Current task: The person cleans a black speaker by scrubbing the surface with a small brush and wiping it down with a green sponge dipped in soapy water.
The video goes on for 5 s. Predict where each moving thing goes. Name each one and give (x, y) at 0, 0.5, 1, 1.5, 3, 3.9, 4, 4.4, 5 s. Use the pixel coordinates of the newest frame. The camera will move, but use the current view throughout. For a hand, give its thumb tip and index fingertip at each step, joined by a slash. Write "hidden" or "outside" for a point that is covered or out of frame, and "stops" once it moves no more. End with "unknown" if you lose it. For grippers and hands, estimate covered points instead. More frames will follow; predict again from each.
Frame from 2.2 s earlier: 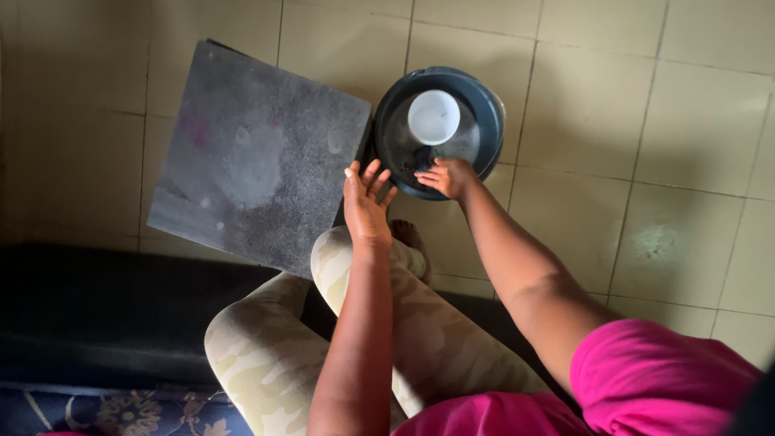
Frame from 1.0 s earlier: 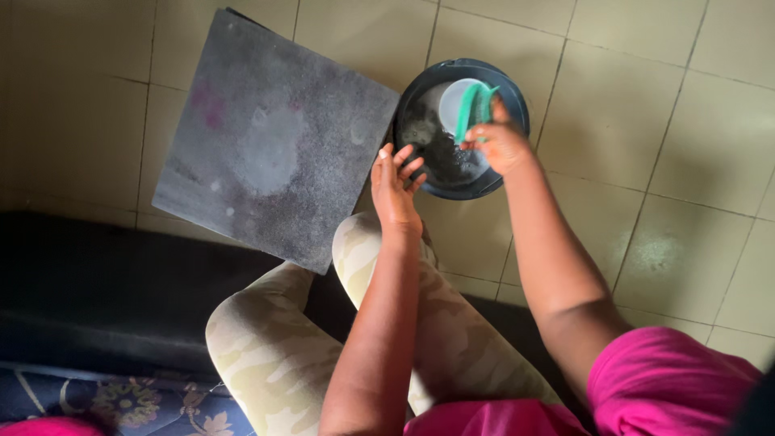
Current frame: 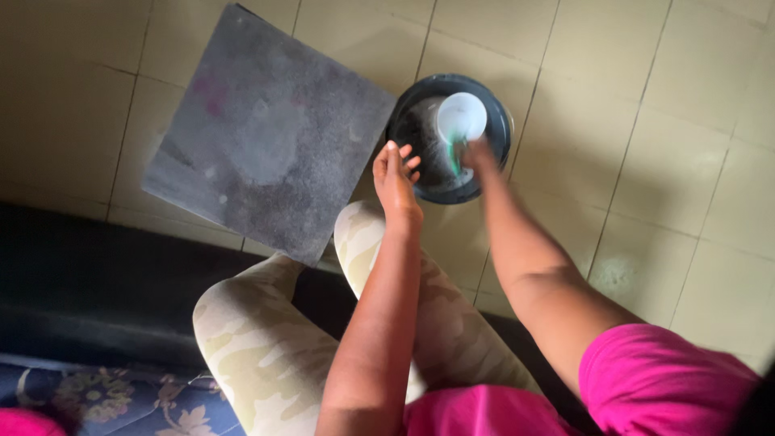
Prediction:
green scrub brush: (457, 150) (495, 152) (435, 214) (288, 213) (259, 211) (251, 192) (269, 196) (308, 241) (222, 147)
left hand: (391, 145)/(396, 145) (396, 161)/(394, 153) (383, 260)/(390, 237) (187, 292)/(193, 267) (138, 305)/(146, 259) (148, 298)/(157, 258) (154, 285)/(161, 255) (254, 233)/(257, 235) (249, 229)/(245, 228)
right hand: (447, 141)/(461, 117) (486, 149)/(496, 133) (426, 225)/(431, 193) (283, 229)/(280, 196) (253, 222)/(254, 197) (236, 204)/(240, 172) (256, 208)/(260, 179) (300, 252)/(298, 225) (214, 163)/(205, 127)

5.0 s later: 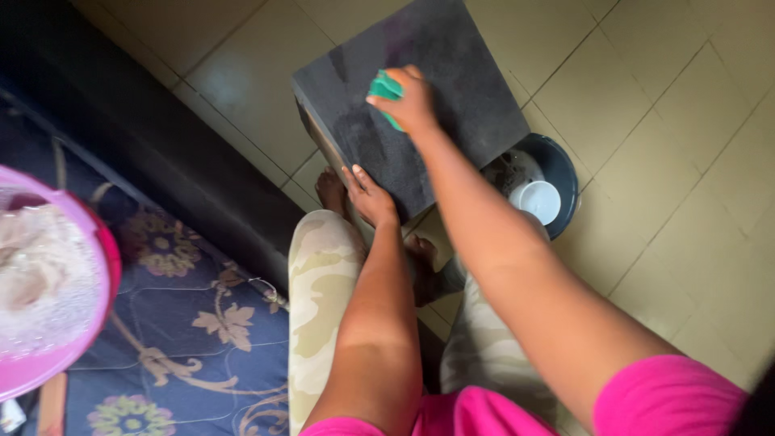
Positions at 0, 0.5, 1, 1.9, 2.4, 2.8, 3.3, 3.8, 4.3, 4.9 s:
green scrub brush: (387, 93) (407, 116) (431, 199) (532, 120) (476, 162) (503, 65) (470, 66) (460, 118) outside (427, 59)
right hand: (372, 101)/(387, 72) (394, 117)/(413, 96) (418, 199)/(435, 175) (517, 118)/(549, 105) (463, 160)/(486, 143) (488, 62)/(511, 51) (455, 67)/(481, 46) (443, 127)/(462, 104) (439, 20)/outside (410, 5)/outside

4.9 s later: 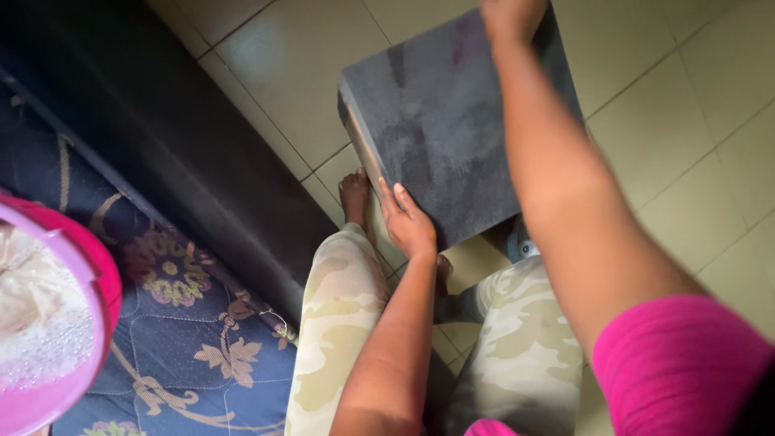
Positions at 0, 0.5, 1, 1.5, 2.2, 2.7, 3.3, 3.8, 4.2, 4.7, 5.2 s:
green scrub brush: (485, 78) (436, 148) (418, 109) (400, 70) (394, 145) (389, 31) (581, 320) (605, 411) (620, 410) (581, 386) (552, 360)
left hand: (400, 187)/(380, 178) (399, 185)/(379, 177) (396, 189)/(376, 182) (398, 187)/(377, 179) (399, 188)/(378, 180) (393, 185)/(373, 179) (443, 237)/(405, 201) (447, 342)/(482, 311) (431, 368)/(477, 332) (414, 371)/(460, 328) (419, 364)/(465, 327)
right hand: (473, 7)/outside (416, 144)/(439, 122) unknown

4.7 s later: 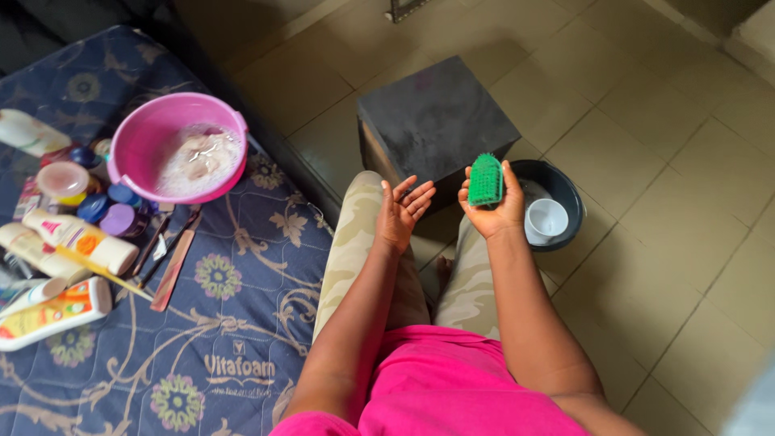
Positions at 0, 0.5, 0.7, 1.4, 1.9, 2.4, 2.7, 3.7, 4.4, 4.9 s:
green scrub brush: (486, 180) (476, 183) (473, 181) (579, 203) (536, 218) (536, 209) (535, 213) (589, 172) (567, 159) (591, 136)
white plastic cup: (546, 219) (546, 219) (546, 219) (546, 219) (546, 219) (526, 207) (531, 209) (572, 166) (578, 158) (576, 154)
left hand: (383, 182)/(415, 177) (385, 179)/(418, 175) (389, 174)/(421, 173) (434, 133)/(471, 131) (497, 131)/(519, 137) (500, 126)/(514, 134) (504, 130)/(515, 138) (555, 175)/(537, 163) stops
right hand: (509, 161)/(484, 163) (495, 165)/(474, 166) (492, 163)/(471, 165) (590, 193)/(584, 194) (530, 215)/(540, 212) (532, 207)/(545, 199) (526, 217)/(542, 205) (581, 182)/(592, 153) (567, 173)/(573, 147) (587, 147)/(597, 120)

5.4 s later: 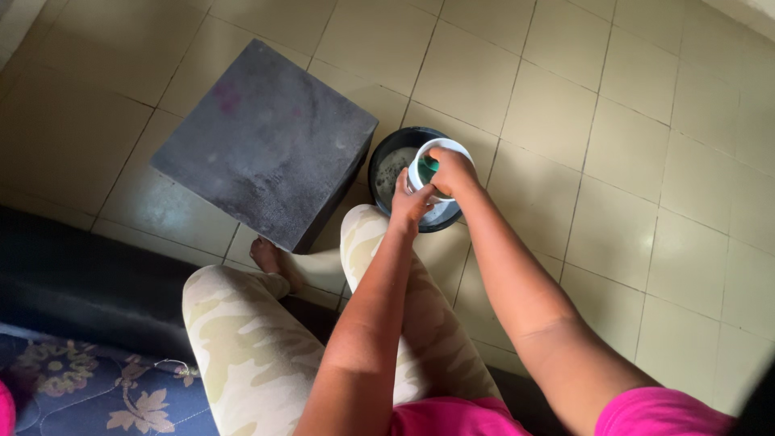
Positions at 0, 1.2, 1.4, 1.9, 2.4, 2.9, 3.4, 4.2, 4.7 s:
green scrub brush: (429, 168) (468, 173) (455, 186) (459, 165) (467, 159) (453, 188) (459, 182) (378, 243) (335, 265)
white plastic cup: (441, 168) (428, 181) (423, 193) (433, 201) stops
left hand: (433, 186)/(406, 170) (430, 192)/(385, 187) (432, 193)/(384, 190) (419, 189)/(378, 191) (407, 187)/(373, 186) (410, 189)/(379, 182) (412, 194)/(384, 182) (312, 276)/(310, 248) (331, 286)/(308, 276)
right hand: (436, 182)/(428, 154) (455, 181)/(463, 164) (447, 192)/(458, 178) (451, 169)/(464, 154) (459, 165)/(471, 146) (444, 193)/(460, 169) (452, 174)/(460, 173) (406, 227)/(353, 227) (340, 259)/(332, 241)

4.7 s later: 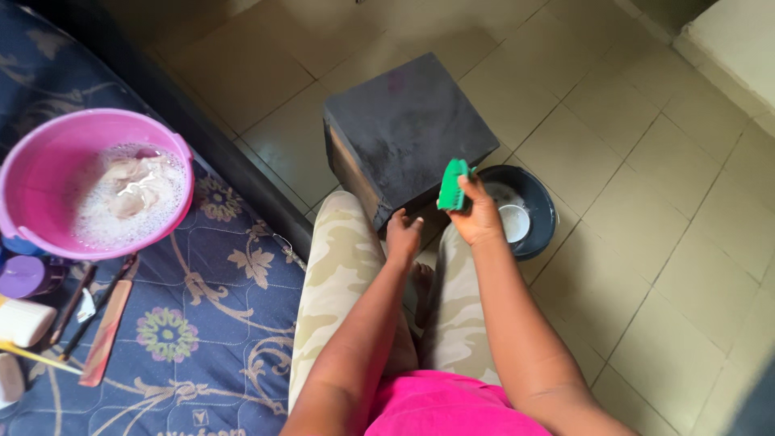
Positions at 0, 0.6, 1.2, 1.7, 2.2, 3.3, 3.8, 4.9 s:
green scrub brush: (454, 185) (430, 157) (440, 113) (462, 106) (469, 99) (435, 107) (403, 101) (380, 115)
left hand: (423, 221)/(405, 209) (427, 200)/(410, 185) (430, 195)/(414, 183) (446, 196)/(415, 182) (446, 195)/(419, 185) (450, 196)/(422, 184) stops
right hand: (465, 178)/(458, 170) (423, 161)/(435, 142) (431, 129)/(444, 107) (448, 122)/(460, 101) (450, 110)/(468, 92) (429, 122)/(445, 104) (401, 114)/(413, 88) (382, 123)/(388, 92)

